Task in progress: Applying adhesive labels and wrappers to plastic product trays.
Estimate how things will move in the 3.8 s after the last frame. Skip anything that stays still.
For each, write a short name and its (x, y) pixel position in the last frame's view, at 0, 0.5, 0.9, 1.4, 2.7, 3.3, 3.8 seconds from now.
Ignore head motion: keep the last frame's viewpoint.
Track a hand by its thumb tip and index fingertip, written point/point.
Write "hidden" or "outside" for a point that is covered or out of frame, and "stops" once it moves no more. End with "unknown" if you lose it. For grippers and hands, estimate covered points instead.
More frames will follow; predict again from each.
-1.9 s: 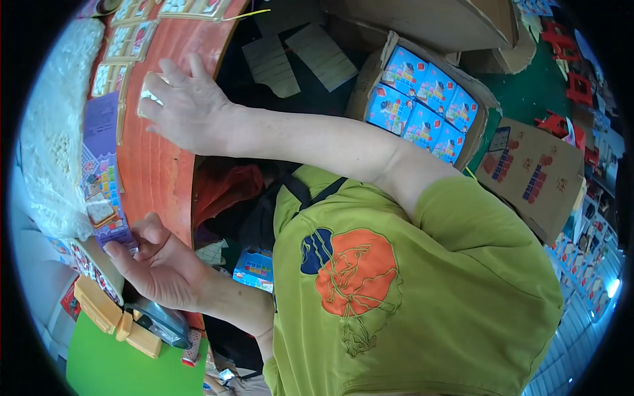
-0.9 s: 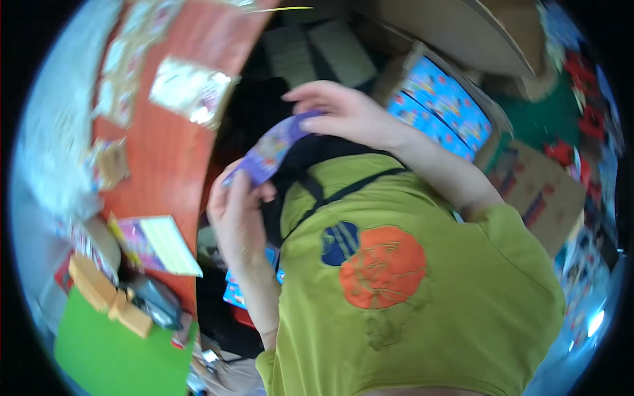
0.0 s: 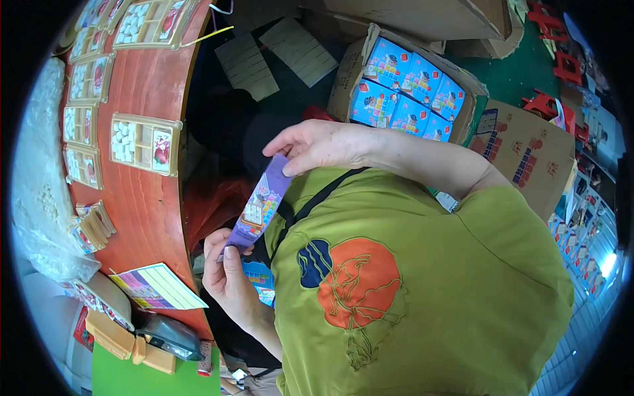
purple label strip: (260, 205) (269, 208) (253, 203) (243, 224) (152, 149) (147, 139) (159, 155)
left hand: (230, 245)/(236, 237) (239, 249)/(241, 242) (230, 241)/(237, 236) (211, 241)/(212, 222) (148, 191)/(152, 192) (142, 176)/(144, 178) (157, 189)/(153, 190)
right hand: (285, 174)/(268, 159) (287, 158)/(283, 160) (283, 167)/(280, 165) (284, 215)/(279, 212) (160, 87)/(151, 85) (150, 83)/(142, 86) (179, 107)/(152, 139)

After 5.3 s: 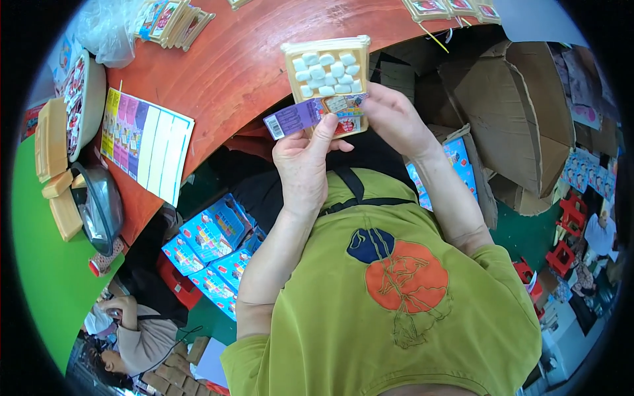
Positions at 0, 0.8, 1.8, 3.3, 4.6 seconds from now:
purple label strip: (319, 110) (328, 147) (258, 36) (230, 63) (230, 63)
beige candy tray: (329, 87) (349, 185) (269, 28) (229, 61) (229, 61)
sheet of adhesive labels: (146, 145) (146, 145) (146, 145) (199, 128) (149, 155)
purple label strip: (137, 140) (137, 140) (137, 140) (219, 110) outside
left hand: (328, 115)/(329, 105) (329, 181)/(293, 167) (158, 172)/(154, 185) (211, 162)/(210, 157) (132, 190)/(131, 192)
right hand: (367, 86)/(333, 84) (359, 174)/(352, 153) (303, 17)/outside (219, 161)/(213, 158) outside

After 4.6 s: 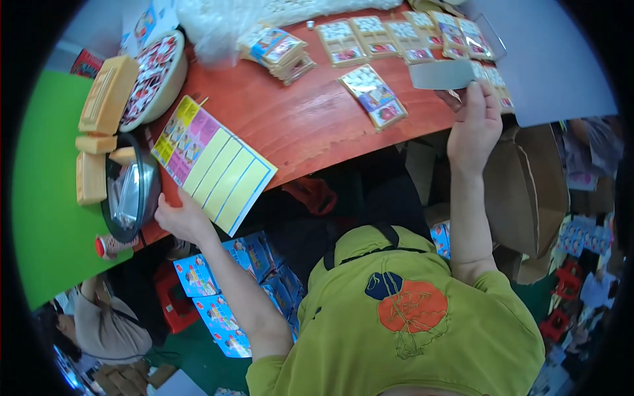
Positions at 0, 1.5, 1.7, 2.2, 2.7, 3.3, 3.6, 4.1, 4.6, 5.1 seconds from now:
purple label strip: (442, 75) (286, 122) (327, 127) (350, 92) (399, 102) (400, 112) (397, 113) (398, 127) (393, 134) (401, 151)
beige candy tray: hidden (471, 78) (463, 81) (417, 106) (437, 116) (437, 116) (437, 116) (437, 116) (427, 132) (450, 148)
left hand: (182, 188)/(177, 190) (270, 129)/(266, 106) (309, 122)/(304, 104) (339, 89)/(329, 77) (375, 96)/(368, 87) (375, 108)/(348, 91) (372, 107)/(349, 94) (376, 124)/(371, 106) (392, 140)/(394, 144) (399, 162)/(403, 157)
right hand: (471, 86)/(462, 74) (445, 86)/(461, 82) (440, 91)/(457, 89) (389, 120)/(408, 107) (439, 101)/(434, 88) (432, 113)/(434, 99) (430, 115)/(429, 105) (421, 137)/(407, 120) (420, 143)/(409, 127) (426, 149)/(425, 144)

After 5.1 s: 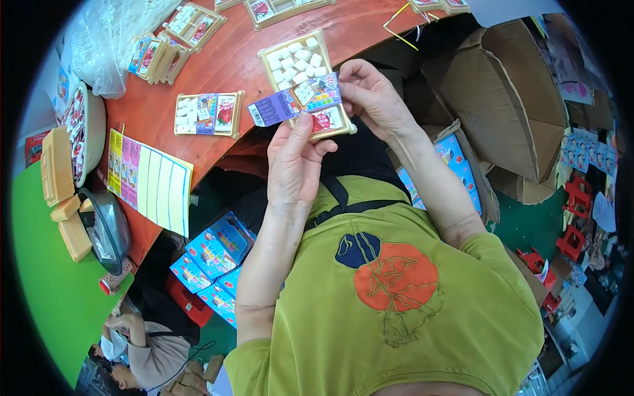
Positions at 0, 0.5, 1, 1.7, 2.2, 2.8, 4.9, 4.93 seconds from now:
beige candy tray: (208, 114) (208, 114) (208, 114) (208, 114) (181, 123) hidden hidden hidden
sheet of adhesive labels: (150, 181) (150, 181) (150, 181) (150, 181) (150, 181) (150, 181) (179, 167) (187, 167)
purple label strip: (307, 97) (307, 102) (312, 102) (218, 101) (182, 118) (145, 106) (132, 102) (132, 102)
beige candy tray: (308, 87) (304, 91) (287, 89) (192, 106) (157, 124) (140, 106) (134, 104) (134, 104)
left hand: (299, 114)/(309, 104) (311, 114)/(312, 105) (296, 112)/(281, 97) (202, 142)/(200, 135) (165, 129)/(159, 124) (134, 111)/(130, 112) (219, 211)/(212, 210) (231, 211)/(224, 208)
right hand: (338, 84)/(339, 77) (337, 97)/(317, 90) (324, 100)/(310, 91) (214, 96)/(208, 81) (178, 112)/(169, 89) (161, 130)/(158, 122) (186, 194)/(173, 189) (187, 190)/(174, 185)

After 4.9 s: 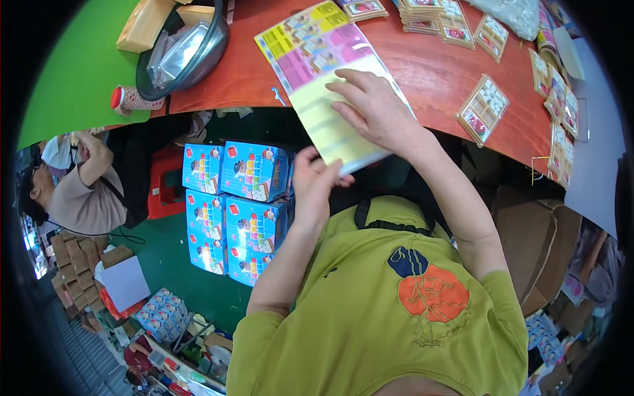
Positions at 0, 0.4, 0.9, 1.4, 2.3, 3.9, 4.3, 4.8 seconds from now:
sheet of adhesive labels: (333, 87) (350, 103) (356, 101) (355, 99) (300, 70) stops
pink label strip: (325, 60) (325, 60) (344, 78) (340, 75) (480, 101) (491, 125) (484, 136) (482, 158)
beige candy tray: (482, 110) (482, 110) (482, 110) (482, 110) (482, 110) (482, 110) (471, 132) (475, 150)
left hand: (340, 159)/(328, 149) (323, 120)/(322, 112) (324, 114)/(323, 108) (313, 107)/(319, 104) (426, 96)/(439, 103) (446, 108)/(440, 83) (444, 135)/(435, 137) (454, 154)/(455, 153)
right hand: (340, 107)/(334, 90) (344, 108)/(339, 97) (328, 114)/(324, 107) (329, 96)/(331, 91) (437, 137)/(449, 123) (485, 156)/(477, 131) (480, 162)/(471, 139) (472, 160)/(474, 153)

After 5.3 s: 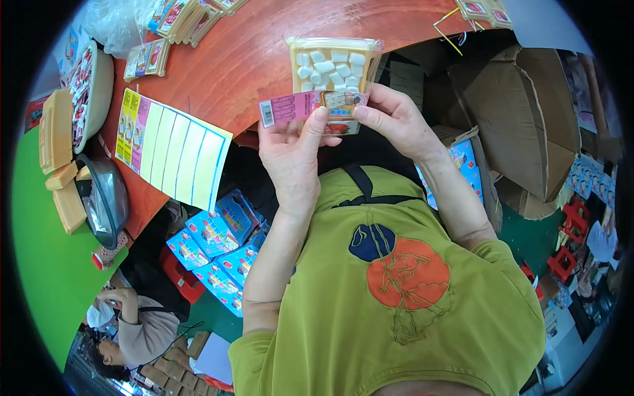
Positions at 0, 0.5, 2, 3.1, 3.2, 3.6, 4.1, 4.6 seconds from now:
sheet of adhesive labels: (171, 148) (171, 148) (171, 148) (176, 141) (178, 140) (183, 139) (184, 139) (196, 127)
pink label strip: (321, 104) (308, 106) outside hidden hidden (148, 105) stops
beige candy tray: (334, 85) (319, 89) outside (133, 62) (137, 67) (149, 105) stops
beige candy tray: outside outside outside outside outside outside (259, 1) (317, 10)
left hand: (321, 110)/(301, 100) (310, 121)/(282, 143) (289, 95)/(280, 81) (187, 190)/(177, 193) (189, 187)/(180, 192) (193, 180)/(185, 187) (190, 175)/(177, 180) (208, 164)/(189, 168)
right hand: (355, 109)/(338, 89) (343, 116)/(332, 78) outside (140, 69)/(139, 56) (144, 67)/(141, 55) outside (270, 23)/(279, 4) (323, 37)/(335, 1)

